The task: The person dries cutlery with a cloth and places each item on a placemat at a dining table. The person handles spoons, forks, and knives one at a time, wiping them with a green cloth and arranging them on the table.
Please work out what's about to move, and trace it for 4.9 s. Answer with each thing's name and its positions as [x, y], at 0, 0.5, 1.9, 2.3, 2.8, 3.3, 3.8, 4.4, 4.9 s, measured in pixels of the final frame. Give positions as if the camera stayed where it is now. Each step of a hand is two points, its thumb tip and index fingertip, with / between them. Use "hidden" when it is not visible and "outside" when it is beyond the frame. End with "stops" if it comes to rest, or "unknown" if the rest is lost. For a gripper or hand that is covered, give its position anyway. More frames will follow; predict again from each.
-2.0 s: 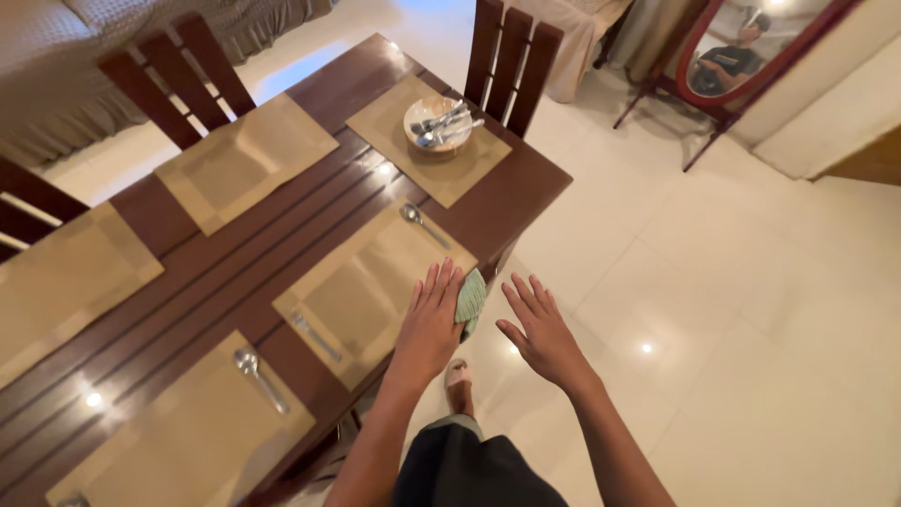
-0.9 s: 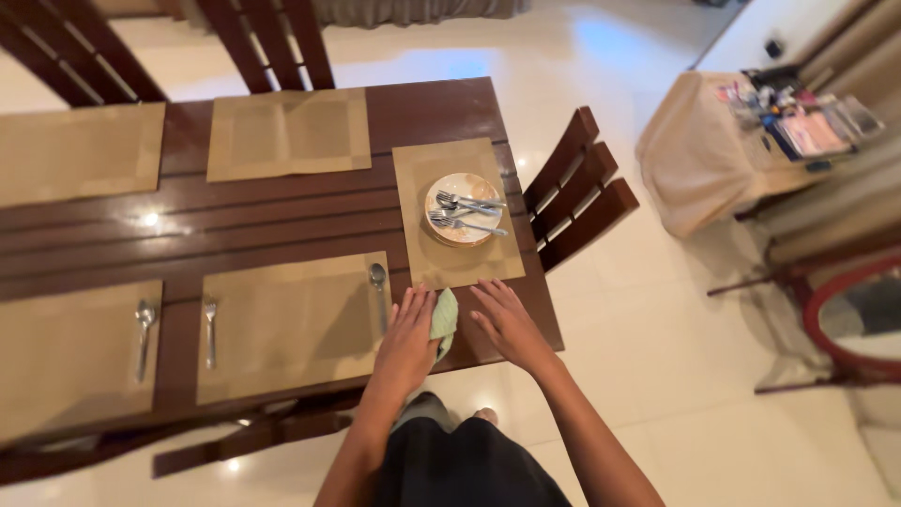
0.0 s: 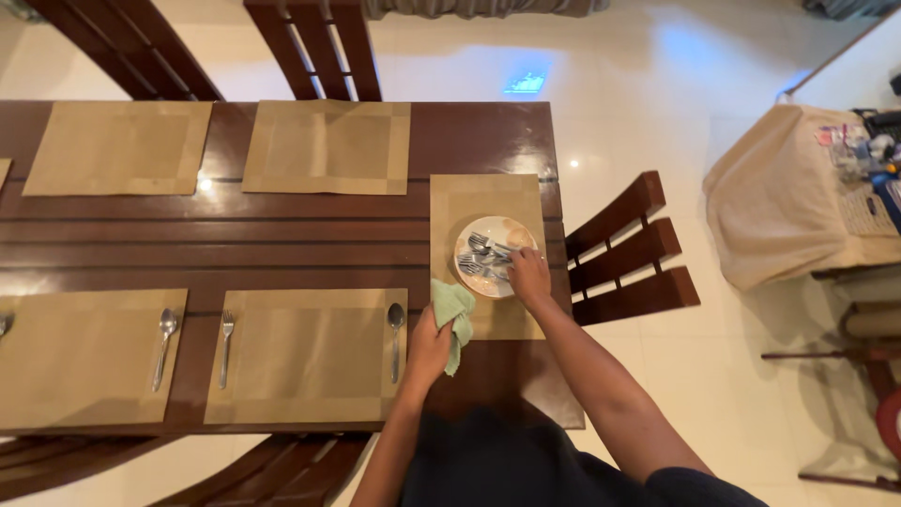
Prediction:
green cloth: [453, 315] [425, 315] [373, 465] outside outside outside outside outside outside
metal spoon: hidden hidden [381, 411] outside outside outside outside outside outside
left hand: [450, 314]/[449, 298] [419, 313]/[414, 301] [358, 477]/[355, 458] outside outside outside outside outside outside
right hand: [511, 270]/[510, 257] [504, 259]/[501, 254] [398, 431]/[386, 435] outside outside outside outside outside outside

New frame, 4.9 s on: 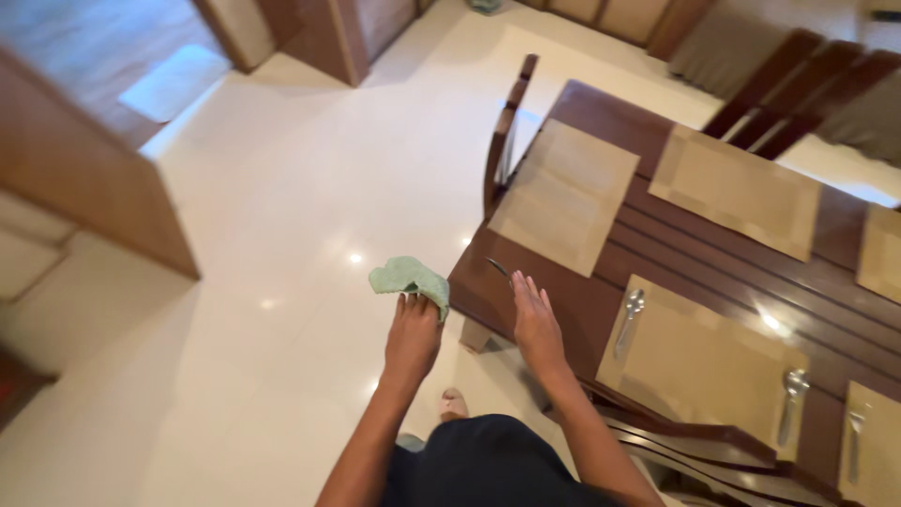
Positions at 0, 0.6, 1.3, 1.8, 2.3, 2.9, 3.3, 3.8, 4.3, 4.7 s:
green cloth: [411, 280] [427, 154] [485, 77] [551, 109] [569, 121] [596, 108] [586, 120] [590, 130] [603, 130] [591, 109]
metal spoon: [507, 275] [504, 191] [514, 136] [543, 124] [556, 102] [563, 114] [577, 101] [574, 107] stops
left hand: [441, 321]/[434, 297] [434, 194]/[437, 177] [479, 96]/[489, 90] [547, 100]/[550, 118] [589, 106]/[576, 119] [587, 106]/[600, 111] [611, 108]/[598, 122] [609, 114]/[601, 127] [605, 114]/[608, 125] [592, 104]/[607, 108]
right hand: [520, 301]/[518, 276] [506, 216]/[512, 195] [503, 148]/[514, 142] [528, 129]/[528, 124] [540, 103]/[536, 100] [558, 116]/[558, 114] [562, 103]/[555, 103] [560, 109]/[557, 109] [561, 111]/[556, 110] [565, 115]/[566, 110]

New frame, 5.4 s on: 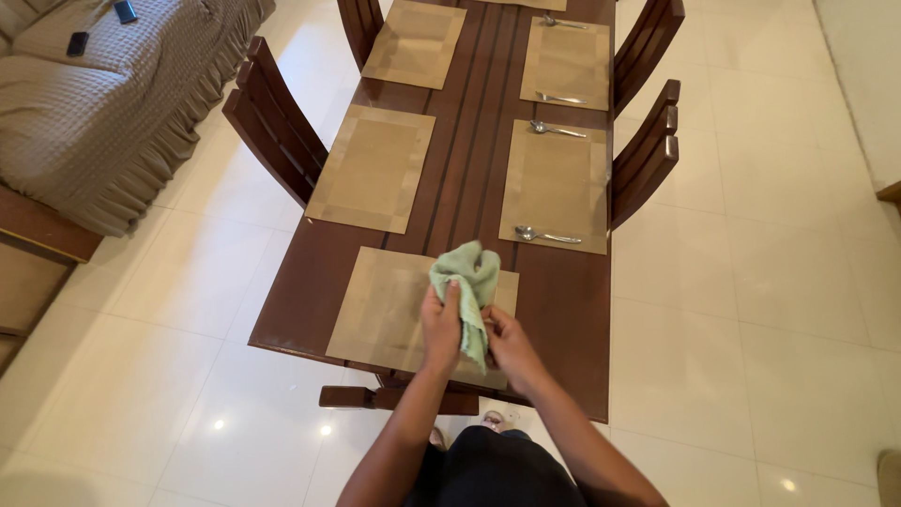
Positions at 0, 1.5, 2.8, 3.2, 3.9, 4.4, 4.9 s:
green cloth: [469, 289] [474, 303] [463, 289] [455, 285] [469, 282] [491, 312] [518, 347]
metal spoon: [476, 306] [474, 298] [457, 317] [450, 317] [455, 314] [468, 311] [525, 273]
left hand: [452, 282]/[461, 278] [469, 296]/[463, 278] [440, 272]/[448, 267] [424, 264]/[445, 263] [439, 276]/[454, 274] [472, 299]/[481, 292] [509, 324]/[513, 321]
right hand: [479, 329]/[473, 327] [491, 318]/[477, 315] [471, 335]/[462, 348] [464, 344]/[457, 353] [469, 333]/[462, 343] [527, 282]/[517, 276] [543, 230]/[541, 230]

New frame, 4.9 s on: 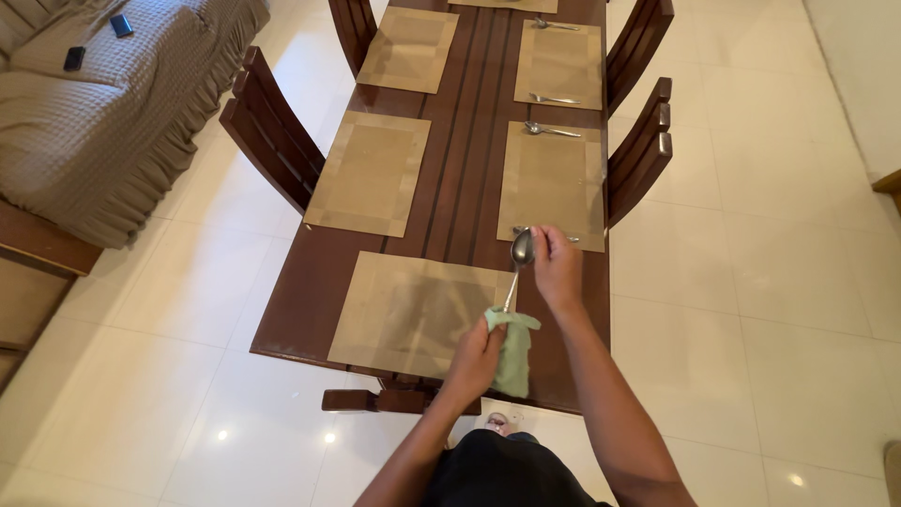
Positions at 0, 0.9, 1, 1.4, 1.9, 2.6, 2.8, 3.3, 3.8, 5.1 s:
green cloth: [511, 349] [460, 291] [458, 292] [456, 288] [456, 281] [432, 280] [401, 275] [452, 288] [457, 285] [445, 280]
metal spoon: [515, 275] [455, 295] [454, 302] [458, 312] [455, 313] [450, 312] [471, 303] [470, 301] [463, 300] [458, 306]
left hand: [501, 327]/[505, 323] [442, 278]/[432, 262] [437, 271]/[440, 269] [455, 290]/[431, 266] [450, 281]/[441, 266] [413, 278]/[426, 264] [390, 281]/[402, 265] [440, 303]/[450, 284] [446, 287]/[452, 278] [446, 281]/[445, 271]
right hand: [532, 231]/[531, 232] [471, 329]/[467, 323] [467, 330]/[466, 324] [469, 333]/[465, 340] [466, 333]/[458, 345] [480, 328]/[466, 342] [492, 319]/[482, 331] [483, 320]/[476, 328] [472, 331]/[468, 336] [472, 333]/[465, 340]

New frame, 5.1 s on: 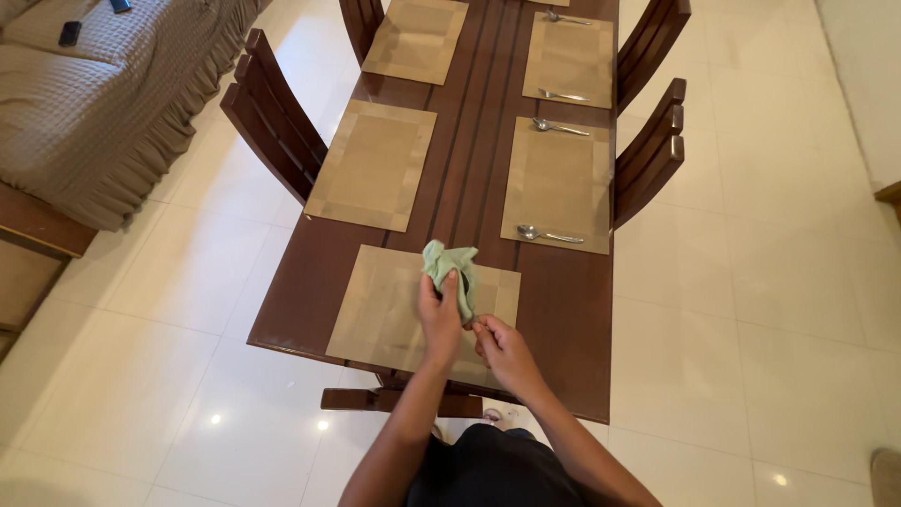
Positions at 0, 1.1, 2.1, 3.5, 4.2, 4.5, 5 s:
green cloth: [452, 272] [457, 272] [463, 285] [476, 307] [456, 279] [471, 304] [503, 326]
metal spoon: [463, 299] [455, 299] [460, 295] [479, 326] [461, 315] [459, 303] [494, 304]
left hand: [453, 273]/[452, 264] [446, 268]/[447, 260] [449, 276]/[459, 281] [480, 297]/[489, 293] [446, 275]/[443, 261] [448, 279]/[465, 283] [500, 312]/[501, 298]
right hand: [477, 327]/[470, 333] [471, 327]/[464, 339] [477, 328]/[468, 340] [492, 297]/[491, 293] [476, 339]/[477, 317] [477, 343]/[482, 310] [505, 276]/[500, 272]

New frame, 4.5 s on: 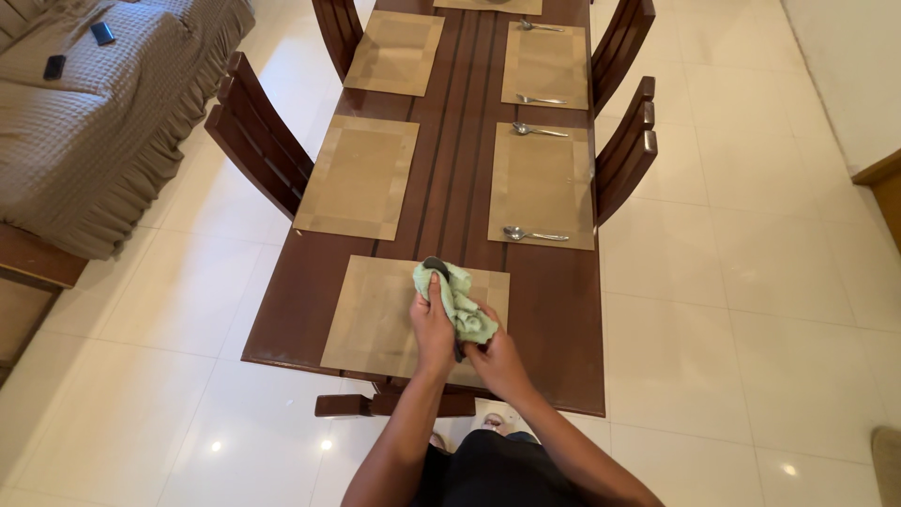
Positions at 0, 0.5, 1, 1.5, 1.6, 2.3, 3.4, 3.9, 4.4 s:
green cloth: [459, 301] [491, 321] [469, 337] [306, 377] [277, 375] [322, 343] [327, 332] [325, 311] [466, 361]
metal spoon: [449, 303] [482, 302] [474, 275] [397, 281] [386, 281] [373, 310] [366, 297] [362, 290] [362, 290]
left hand: [435, 278]/[452, 281] [488, 307]/[488, 294] [464, 324]/[464, 316] [303, 363]/[313, 369] [279, 362]/[284, 364] [319, 355]/[324, 324] [321, 344]/[326, 311] [346, 321]/[346, 274] [486, 372]/[496, 321]
right hand: [468, 340]/[471, 307] [491, 272]/[486, 268] [480, 279]/[474, 270] [381, 289]/[376, 286] [368, 292]/[364, 289] [344, 297]/[350, 292] [349, 278]/[354, 272] [393, 306]/[410, 274] [536, 393]/[559, 356]

